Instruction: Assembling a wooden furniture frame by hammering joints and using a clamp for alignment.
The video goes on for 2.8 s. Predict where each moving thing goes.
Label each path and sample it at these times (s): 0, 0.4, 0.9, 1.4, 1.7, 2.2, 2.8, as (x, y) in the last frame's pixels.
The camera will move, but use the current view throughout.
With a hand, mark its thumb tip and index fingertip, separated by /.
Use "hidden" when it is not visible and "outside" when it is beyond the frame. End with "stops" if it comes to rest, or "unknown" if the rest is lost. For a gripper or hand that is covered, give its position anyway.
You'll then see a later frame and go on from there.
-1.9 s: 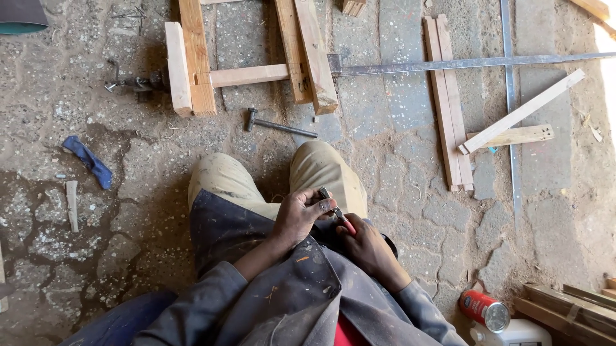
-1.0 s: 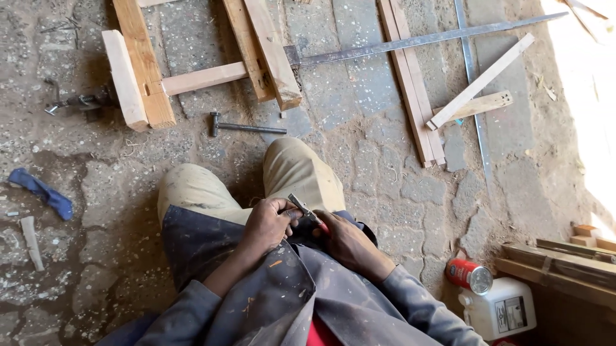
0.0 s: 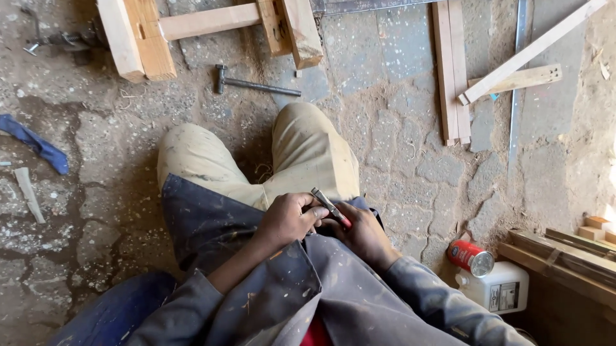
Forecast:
red-handled pliers: (332, 209) (327, 199) (330, 203) (328, 217) (323, 220) (366, 189) (356, 111)
left hand: (321, 209)/(319, 215) (321, 189)/(321, 200) (323, 193)/(323, 203) (318, 210)/(313, 219) (322, 204)/(323, 214) (284, 170)/(286, 174) (240, 26)/(242, 27)
right hand: (322, 219)/(326, 210) (322, 205)/(329, 204) (326, 208)/(330, 202) (318, 219)/(323, 217) (321, 217)/(332, 223) (354, 174)/(348, 181) (273, 96)/(273, 81)

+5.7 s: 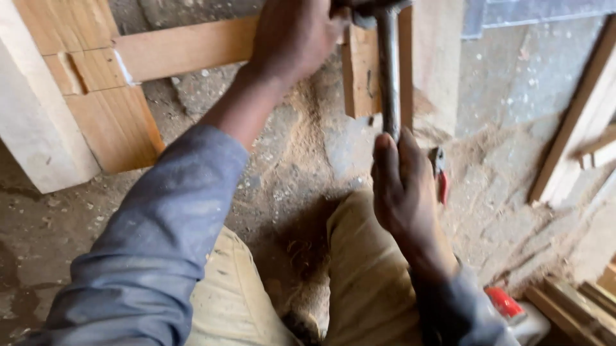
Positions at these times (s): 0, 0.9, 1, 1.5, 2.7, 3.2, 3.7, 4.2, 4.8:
metal hammer: (389, 72) (393, 55) (493, 77) (532, 188) (530, 208) (330, 122) (295, 130) (267, 108) (267, 108)
right hand: (393, 137)/(385, 165) (392, 143)/(384, 164) (408, 166)/(400, 183) (397, 172)/(387, 180) (394, 172)/(399, 175) (326, 168)/(337, 196) (300, 177)/(309, 162) (266, 142)/(275, 104) (266, 131)/(274, 94)

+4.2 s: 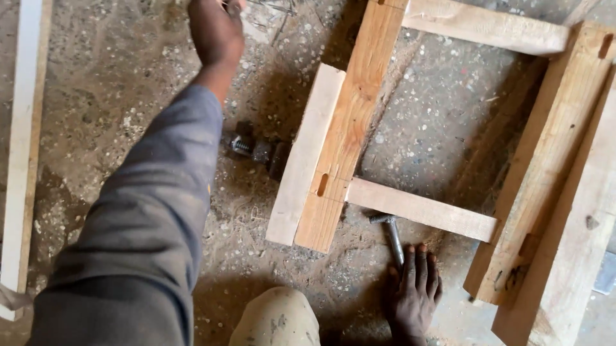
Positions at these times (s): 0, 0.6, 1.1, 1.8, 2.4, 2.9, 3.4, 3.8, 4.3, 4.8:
small nail: hidden hidden hidden (449, 343) hidden hidden (454, 334) stops
left hand: (233, 3)/outside (233, 6)/(244, 8) (245, 243)/(240, 244) (455, 341)/(446, 334) (466, 345)/(456, 344) outside (454, 332)/(446, 330) (453, 328)/(444, 324) (457, 336)/(451, 333) (454, 336)/(449, 332)
right hand: (391, 272)/(412, 250) (393, 263)/(413, 242) (455, 328)/(461, 308) outside outside outside outside outside outside outside

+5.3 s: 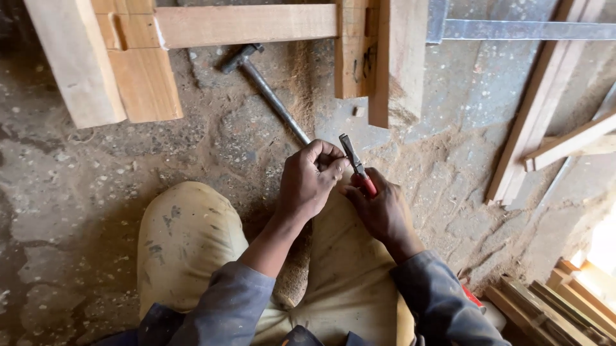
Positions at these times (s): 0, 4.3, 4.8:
red-handled pliers: (358, 166) (380, 152) (380, 152)
metal hammer: (270, 98) (436, 74) (466, 150)
left hand: (344, 160)/(339, 160) (283, 50)/(274, 13) (277, 50)/(276, 7)
right hand: (343, 187)/(353, 177) (394, 146)/(386, 163) (411, 157)/(391, 174)

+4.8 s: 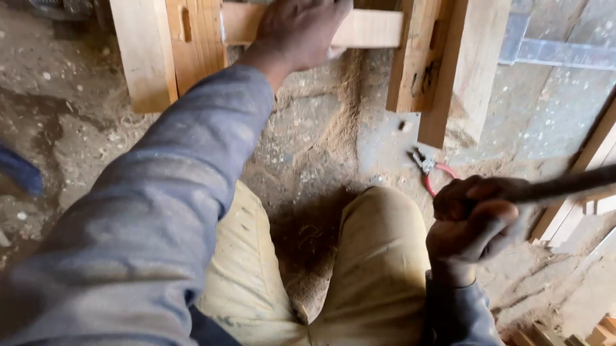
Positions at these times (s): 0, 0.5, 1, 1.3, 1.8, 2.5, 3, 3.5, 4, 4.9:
metal hammer: (553, 188) (553, 200) (471, 92) (562, 173) (385, 151) (311, 156) (315, 161) stops
left hand: (333, 55)/(340, 11) (337, 53)/(341, 12) (333, 57)/(343, 9) (331, 57)/(334, 19) (335, 54)/(343, 8) (336, 59)/(339, 15) (340, 54)/(339, 20) outside outside outside
right hand: (476, 186)/(446, 201) (452, 188)/(447, 200) (428, 174)/(429, 181) (456, 180)/(447, 191) (400, 191)/(398, 195) (371, 186)/(367, 174) (499, 44)/(518, 34) (286, 29)/outside (226, 57)/outside (224, 57)/(232, 17)

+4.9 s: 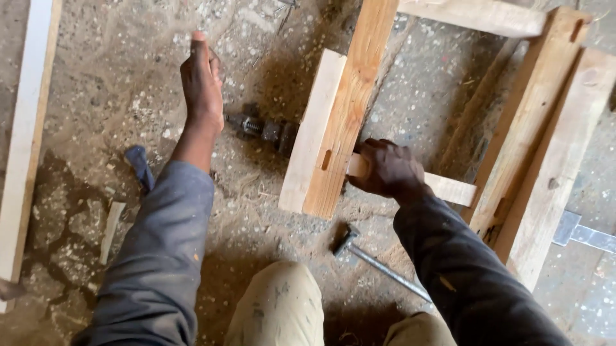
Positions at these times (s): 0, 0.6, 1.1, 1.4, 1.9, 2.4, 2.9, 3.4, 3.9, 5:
bar clamp's screw with crank handle: (221, 115) (216, 119) (215, 116) (214, 116) (211, 101) (217, 95) (222, 89) (229, 70) (215, 92) (215, 98)
left hand: (203, 40)/(208, 52) (225, 95)/(229, 106) (212, 134)/(226, 145) (211, 127)/(226, 129) (202, 94)/(213, 99) outside/(209, 4) (225, 80)/(229, 103) (229, 58)/(232, 59) (218, 82)/(230, 91) (216, 102)/(219, 111)
right hand: (347, 175)/(358, 151) (347, 175)/(358, 154) (346, 172)/(360, 155) (348, 173)/(361, 150) (350, 170)/(355, 145) (355, 171)/(362, 151) (358, 168)/(362, 146) (356, 167)/(361, 143) stops

